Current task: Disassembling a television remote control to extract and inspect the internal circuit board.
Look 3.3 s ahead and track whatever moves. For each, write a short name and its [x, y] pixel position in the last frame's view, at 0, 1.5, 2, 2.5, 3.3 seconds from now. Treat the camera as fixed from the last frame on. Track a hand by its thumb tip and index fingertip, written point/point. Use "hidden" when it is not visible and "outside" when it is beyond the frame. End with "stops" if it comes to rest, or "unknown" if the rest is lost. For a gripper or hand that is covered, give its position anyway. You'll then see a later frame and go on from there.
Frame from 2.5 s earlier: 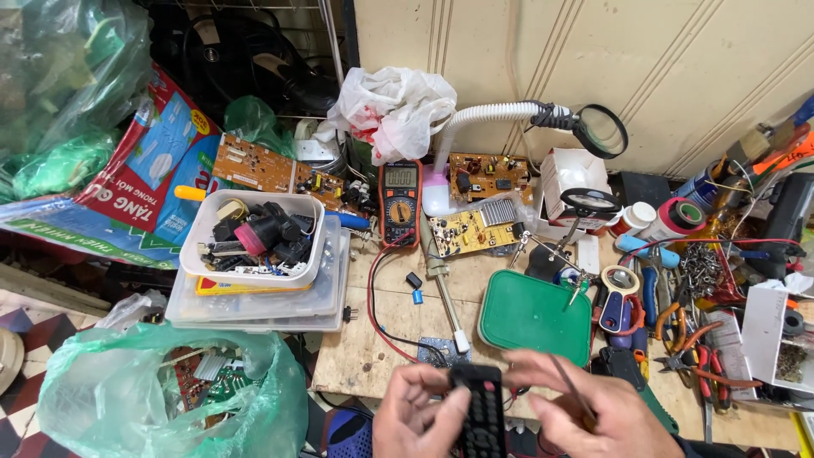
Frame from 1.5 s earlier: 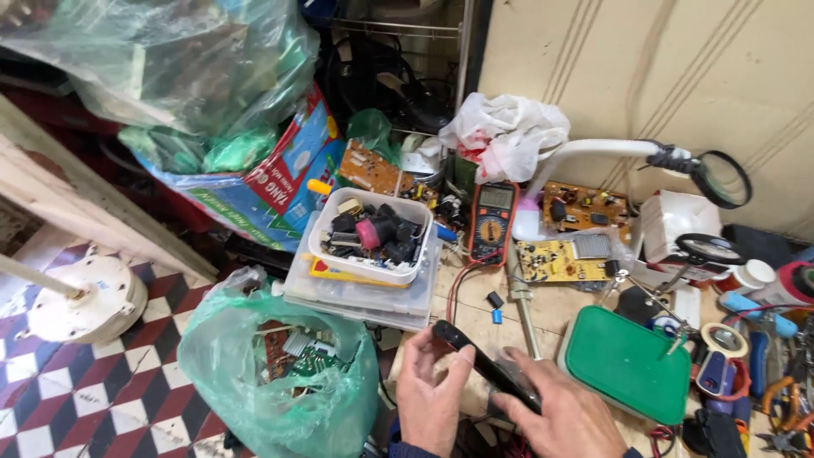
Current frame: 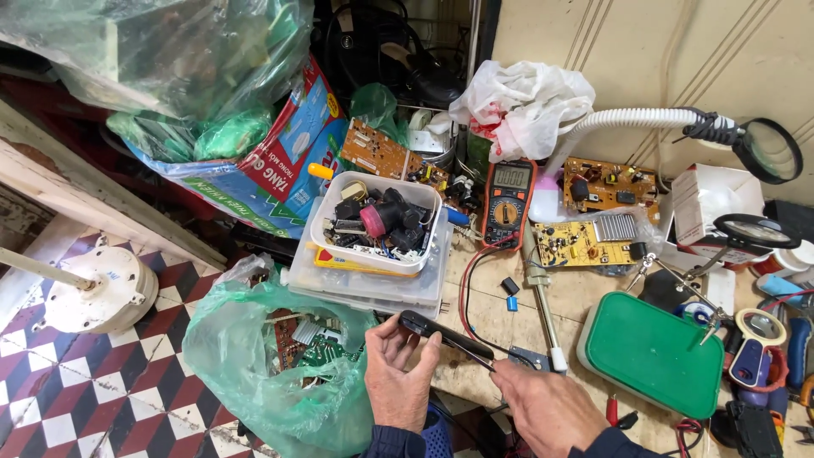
orange-handled knife: [483, 363] [479, 347] [596, 386] [706, 419] outside
black remote front shell with buttons: [448, 338] [456, 331] [456, 330] [540, 369] [555, 385]
black remote back casing: [450, 335] [459, 327] [459, 326] [544, 363] [558, 382]
left hand: [436, 337]/[403, 319] [452, 332]/[416, 312] [421, 321]/[392, 312] [459, 320]/[447, 326] [490, 323]/[482, 330]
right hand: [499, 383]/[501, 382] [496, 369]/[498, 367] [565, 344]/[553, 316] [693, 411]/[652, 399] outside/[638, 438]

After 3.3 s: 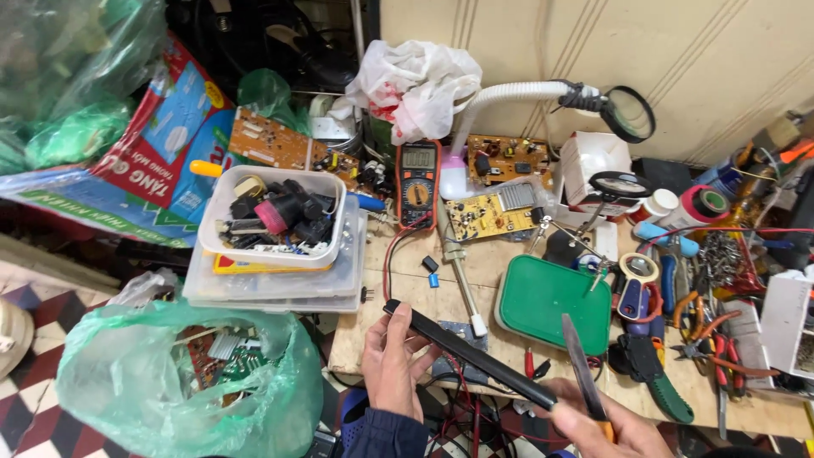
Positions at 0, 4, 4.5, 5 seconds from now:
orange-handled knife: [593, 401] outside [513, 439] [532, 421]
black remote front shell with buttons: [471, 356] [473, 393] [470, 394] [487, 392]
black remote back casing: [473, 352] [463, 410] [465, 408] [483, 392]
left hand: [402, 308]/[398, 316] [456, 361]/[467, 350] [447, 342]/[470, 373] [450, 348]/[468, 375]
right hand: [556, 407]/[548, 388] [521, 445]/[472, 410] unknown

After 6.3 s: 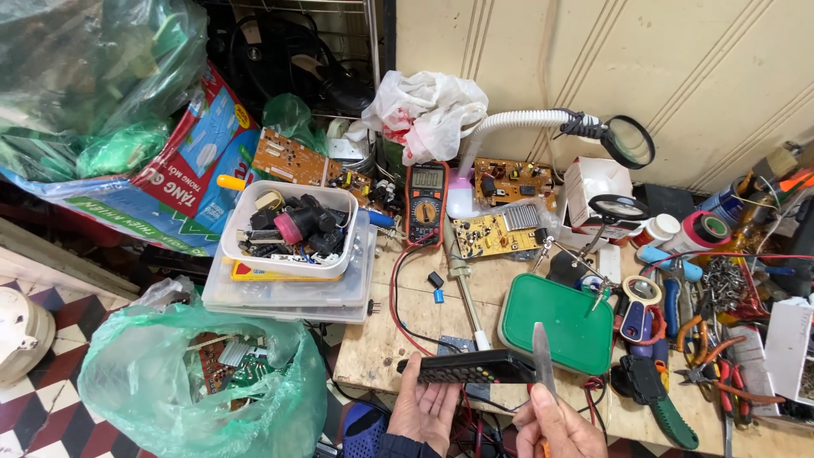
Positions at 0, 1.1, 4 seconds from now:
orange-handled knife: [546, 382] [491, 293] hidden
black remote front shell with buttons: [473, 373] [465, 310] [443, 337]
black remote back casing: [477, 363] [471, 310] [494, 275]
left hand: [414, 354]/[429, 367] [460, 286]/[457, 258] [433, 326]/[427, 315]
right hand: [538, 387]/[514, 424] [460, 316]/[456, 287] unknown

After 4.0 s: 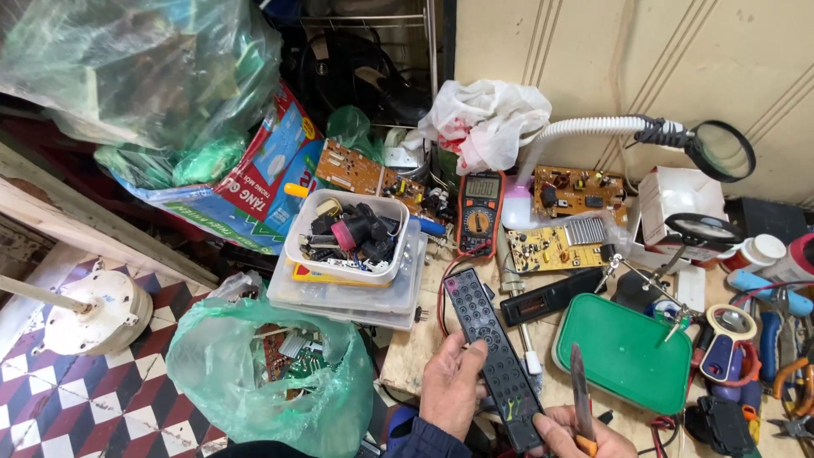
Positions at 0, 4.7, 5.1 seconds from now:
black remote front shell with buttons: [493, 356] [459, 334] [459, 334]
black remote back casing: [552, 296] [577, 292] [509, 272]
left hand: [483, 345]/[478, 331] [540, 320]/[551, 287] [503, 304]/[492, 270]

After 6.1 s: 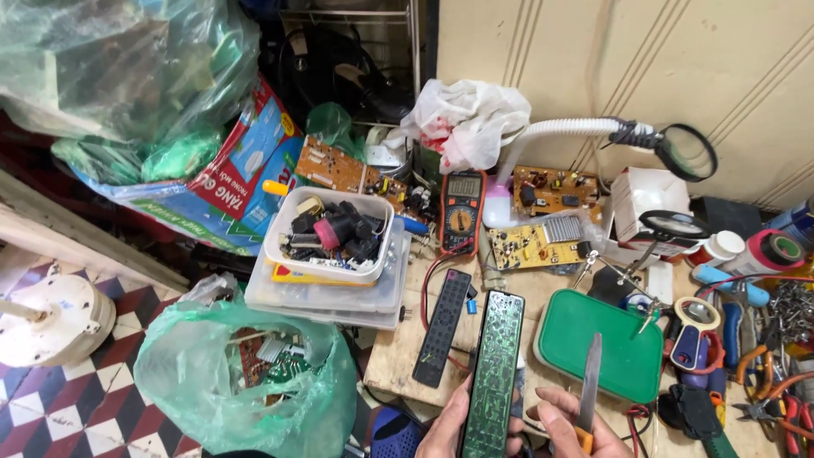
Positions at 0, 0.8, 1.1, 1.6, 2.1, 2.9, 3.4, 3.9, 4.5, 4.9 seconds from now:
orange-handled knife: hidden [585, 380] [593, 343] [606, 341] stops
black remote back casing: [491, 379] [487, 386] [485, 385] [486, 379] [487, 373] [490, 369] [487, 362] [482, 365] [483, 381] [486, 380]
long green and brown circuit board: [493, 378] [488, 385] [487, 383] [489, 375] [493, 365] [501, 361] [503, 362] [505, 363] [508, 364] [499, 388]
left hand: [459, 388]/[496, 375] [462, 396]/[482, 369] [463, 396]/[476, 368] [472, 394]/[471, 363] [488, 400]/[483, 363] [490, 398]/[484, 360] [486, 396]/[480, 362] [472, 392]/[473, 364] [468, 387]/[474, 367] [485, 395]/[485, 371]

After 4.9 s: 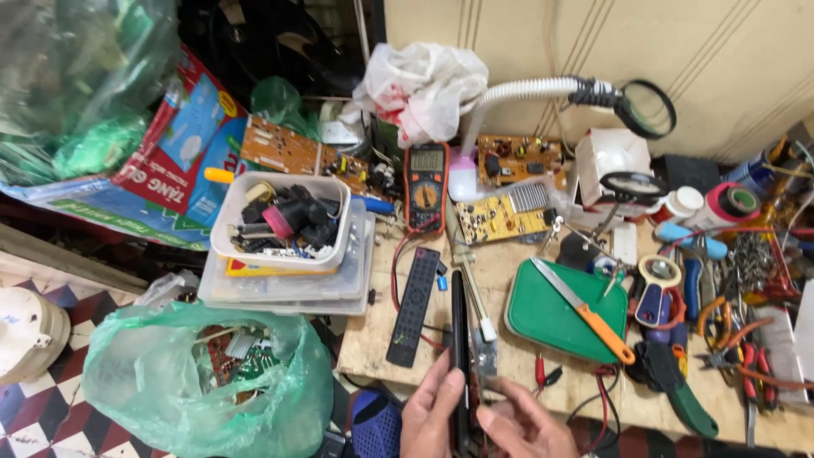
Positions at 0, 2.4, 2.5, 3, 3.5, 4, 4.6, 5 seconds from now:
black remote back casing: [459, 356] [417, 372] [425, 383] [439, 384] [470, 291] [543, 325] [543, 325] hidden
long green and brown circuit board: [473, 363] hidden [538, 389] [546, 389] [621, 294] [684, 209] [670, 155] [646, 148]
left hand: [458, 372]/[458, 347] [401, 344]/[434, 345] [403, 344]/[425, 338] [407, 343]/[443, 341] [444, 277]/[434, 275] [500, 201]/[495, 196] [587, 255]/[578, 242] [562, 219]/[560, 212]

